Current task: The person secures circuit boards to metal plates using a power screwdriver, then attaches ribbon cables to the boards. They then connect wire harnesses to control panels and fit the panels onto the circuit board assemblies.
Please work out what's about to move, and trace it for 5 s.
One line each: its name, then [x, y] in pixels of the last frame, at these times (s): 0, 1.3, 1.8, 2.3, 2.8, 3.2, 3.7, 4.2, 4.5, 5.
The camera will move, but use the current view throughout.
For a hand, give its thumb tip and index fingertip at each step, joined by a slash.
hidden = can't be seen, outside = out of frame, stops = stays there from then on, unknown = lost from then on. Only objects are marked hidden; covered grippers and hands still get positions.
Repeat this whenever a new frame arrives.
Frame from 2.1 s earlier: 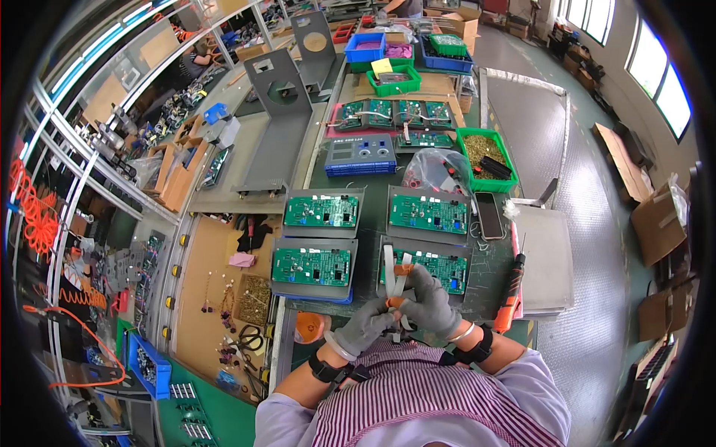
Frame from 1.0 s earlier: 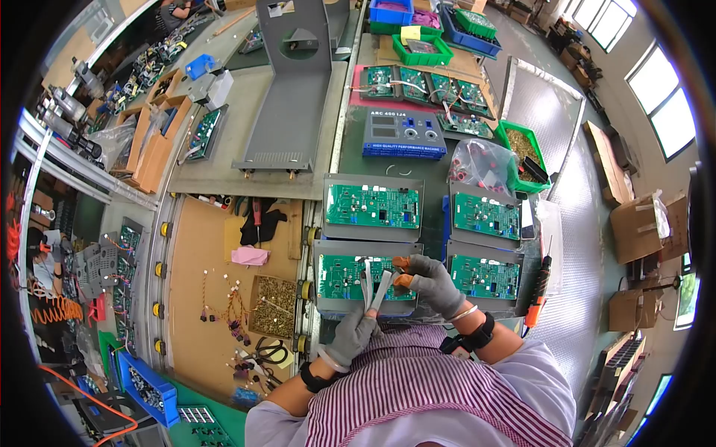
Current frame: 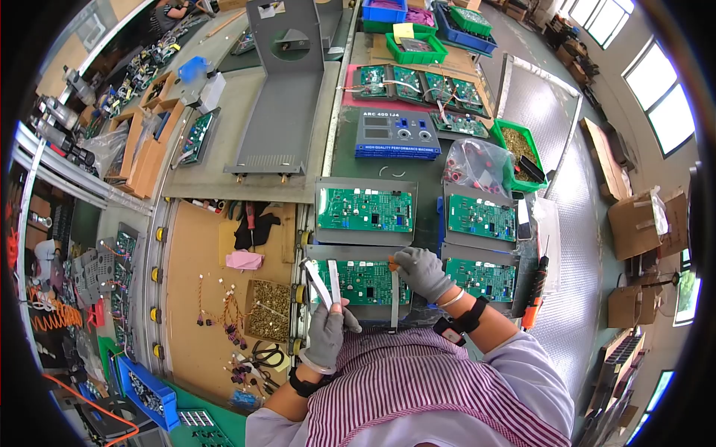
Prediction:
grey ribbon cable: [335, 284] [390, 230] [399, 222] stops
grey ribbon cable: hidden hidden hidden [387, 237] [498, 306] [505, 297] stops
grey ribbon cable: [319, 286] [381, 234] [380, 215] [384, 240] [466, 305] [503, 298] [513, 286] [511, 280] [511, 280] [536, 277]
left hand: [335, 306]/[347, 303] [385, 253]/[392, 257] [387, 240]/[395, 245] [382, 260]/[395, 265] [447, 314]/[448, 317] [475, 310]/[473, 314] [488, 300]/[485, 305] [488, 295]/[485, 300] [488, 294]/[486, 299] [503, 285]/[506, 302]
right hand: [399, 267]/[395, 260] [402, 209]/[395, 207] [400, 192]/[396, 185] [400, 202]/[392, 193] [527, 288]/[521, 278] [515, 274]/[515, 266] [514, 269]/[511, 264] [514, 270]/[513, 264] [513, 270]/[511, 264] [525, 273]/[517, 257]

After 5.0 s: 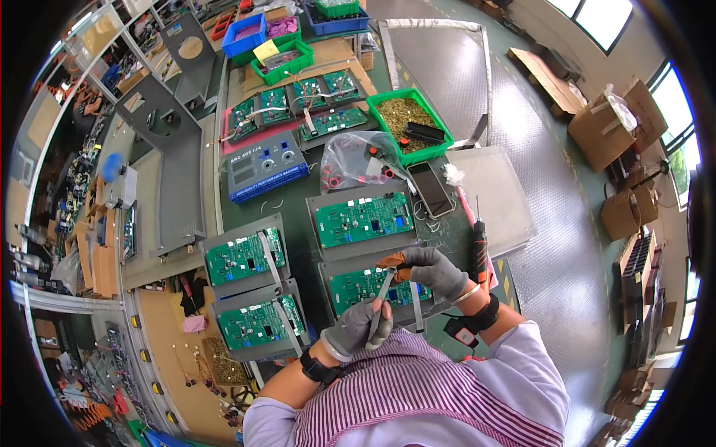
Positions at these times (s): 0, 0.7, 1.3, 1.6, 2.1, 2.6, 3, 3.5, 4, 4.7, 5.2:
grey ribbon cable: [381, 295] [402, 228] [401, 226] [398, 227] [391, 229] stops
bunch of wire harnesses with switches: [232, 415] [232, 415] [232, 415] [232, 415] [232, 415] [232, 415] [232, 415] [232, 418] [237, 414] [224, 429] [188, 411]
flat grey-green conveyor pallet: [164, 218] [164, 218] [164, 218] [164, 218] [164, 218] [164, 218] [160, 220] [178, 184] [146, 149] [180, 77] [180, 77]
grey L-shaped metal chassis: [178, 159] [178, 159] [178, 159] [178, 159] [178, 159] [178, 159] [169, 156] [197, 135] [163, 112] [198, 43] [198, 43]
wired circuit board on grey panel: [130, 229] [130, 229] [130, 229] [130, 229] [130, 229] [130, 229] [130, 232] [145, 199] [129, 168] [159, 89] [159, 89]
left hand: [374, 299]/[390, 316] [402, 304]/[400, 295] [349, 318]/[346, 306] [237, 356]/[235, 351] [227, 411]/[228, 412] [243, 421]/[229, 426] [240, 432]/[231, 433] [229, 420]/[224, 424] [231, 415]/[228, 418] [213, 428]/[209, 423] [180, 414]/[176, 409]
right hand: [405, 276]/[391, 259] [396, 195]/[391, 190] [393, 197]/[389, 190] [349, 239]/[343, 228] [249, 335]/[240, 328] [190, 300]/[191, 295] [183, 290]/[181, 284] [206, 233]/[194, 235] [159, 244]/[155, 238] [178, 395]/[175, 388] [188, 419]/[190, 409]

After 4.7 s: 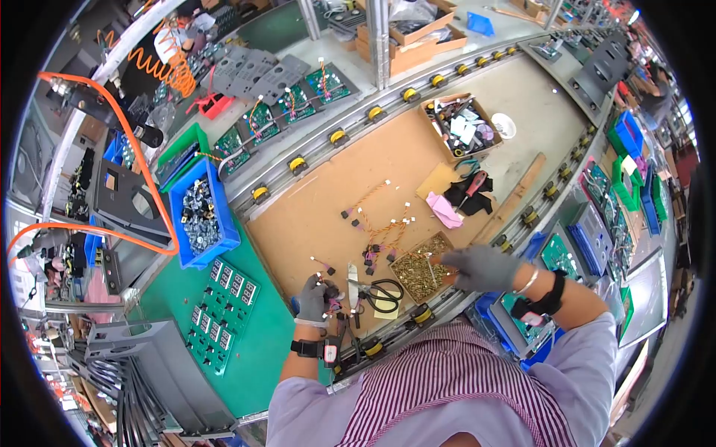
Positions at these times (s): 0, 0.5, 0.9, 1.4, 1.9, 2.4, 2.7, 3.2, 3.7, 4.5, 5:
grey control panel with green circuit board: [559, 257] [559, 257] [559, 257] [559, 257] [559, 257] [559, 257] [582, 283] [613, 310] [605, 331] [601, 362] [603, 344]
grey ribbon cable: [571, 297] [571, 297] [571, 297] [571, 297] [571, 297] [571, 297] [596, 309] hidden hidden [629, 327] [630, 327]
bunch of wire harnesses with switches: [331, 297] [395, 282] [423, 284] [501, 309] [557, 349] [568, 363] [575, 361] [611, 339] [597, 344] hidden hidden
left hand: [326, 285]/[324, 274] [394, 278]/[393, 266] [409, 275]/[413, 265] [491, 291]/[488, 291] [557, 275]/[563, 267] [549, 246]/[561, 252] [578, 263]/[589, 266] [619, 297]/[612, 290] [603, 331]/[595, 318] [578, 380]/[585, 362] [585, 354]/[585, 338]
right hand: [452, 281]/[440, 261] [403, 298]/[399, 281] [438, 284]/[424, 284] [525, 294]/[506, 308] [575, 357]/[567, 346] [583, 371]/[581, 361] [591, 362]/[591, 351] [613, 357]/[617, 352] [606, 347]/[614, 342] [599, 367]/[626, 341] [598, 353]/[616, 337]

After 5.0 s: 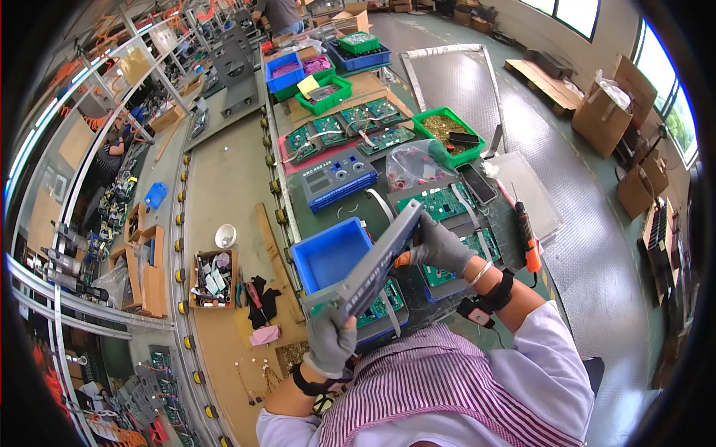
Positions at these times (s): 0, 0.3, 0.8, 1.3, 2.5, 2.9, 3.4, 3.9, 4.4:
grey control panel with green circuit board: [380, 260] [323, 243] [338, 247] stops
grey control panel with green circuit board: [360, 307] [360, 307] [360, 307] [360, 307] [351, 310] [357, 274] [352, 281] [356, 294] [370, 291]
grey ribbon cable: [380, 202] hidden hidden hidden hidden hidden hidden hidden [362, 236]
bunch of wire harnesses with switches: hidden [415, 257] [411, 281] [378, 298] [402, 285] [400, 275] [385, 284] [381, 284] [400, 282]
left hand: [354, 319]/[340, 310] [280, 258]/[289, 255] [298, 252]/[293, 264] [371, 296]/[372, 284] [311, 328]/[325, 315] [325, 309]/[317, 291] [315, 310]/[321, 297] [328, 326]/[327, 309] [352, 346]/[343, 341]
right hand: [396, 262]/[401, 213] [413, 248]/[404, 242] [415, 273]/[404, 265] [382, 293]/[371, 280] [416, 275]/[406, 269] [430, 284]/[427, 261] [395, 294]/[393, 281] [384, 284]/[379, 268] [388, 291]/[403, 229]

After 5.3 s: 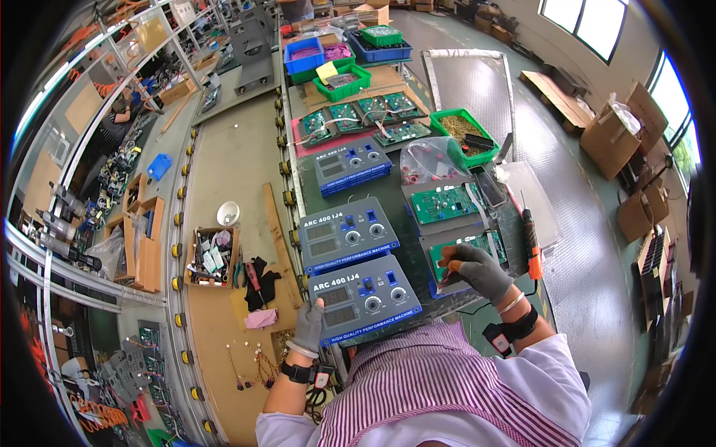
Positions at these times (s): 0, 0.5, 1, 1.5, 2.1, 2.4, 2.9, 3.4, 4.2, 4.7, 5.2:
grey control panel with green circuit board: [444, 203] [444, 203] [455, 201] [473, 183] [510, 166] [513, 171] [511, 187] [516, 189] [450, 202] stops
grey ribbon cable: [478, 205] [478, 205] [478, 205] [498, 179] hidden hidden hidden [525, 141] hidden hidden hidden
bunch of wire harnesses with switches: [444, 274] [471, 247] [521, 205] [526, 201] [529, 173] [525, 178] [524, 183] hidden hidden hidden hidden
left hand: [319, 301]/[326, 299] [329, 293]/[314, 283] [421, 210]/[432, 198] [439, 199]/[454, 184] [488, 168]/[477, 165] [490, 181]/[480, 173] [504, 206]/[488, 197] [512, 217]/[501, 209] [419, 197]/[406, 206] [467, 251]/[461, 232] [403, 392]/[395, 390]
right hand: [455, 264]/[444, 252] [481, 239]/[471, 235] [534, 207]/[524, 203] [538, 204]/[531, 197] [532, 191]/[538, 177] [529, 191]/[534, 181] [524, 192]/[529, 179] [531, 189]/[529, 159] [481, 194]/[483, 182] [470, 236]/[460, 209] [387, 395]/[363, 387]

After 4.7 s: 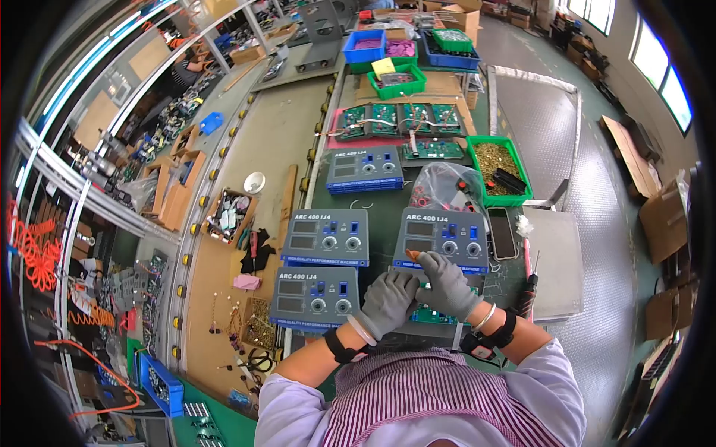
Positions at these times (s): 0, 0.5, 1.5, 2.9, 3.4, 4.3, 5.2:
grey control panel with green circuit board: [439, 304] [439, 304] [439, 304] [432, 308] [478, 302] [472, 318] [472, 313]
grey ribbon cable: [460, 327] [460, 327] [460, 327] [460, 327] hidden hidden [497, 268]
wire harness with switch: hidden [202, 357] [204, 351] [503, 347] [516, 349] [514, 337] [522, 332]
left hand: [414, 301]/[414, 281] [305, 394]/[300, 388] [217, 349]/[214, 349] [391, 323]/[407, 316] [438, 302]/[444, 291] [424, 292]/[425, 285] [424, 323]/[422, 303]
right hand: [419, 289]/[419, 257] [289, 388]/[273, 371] [301, 383]/[294, 366] [515, 348]/[512, 335] [522, 362]/[526, 344] [496, 332]/[508, 330] [490, 323]/[531, 308]

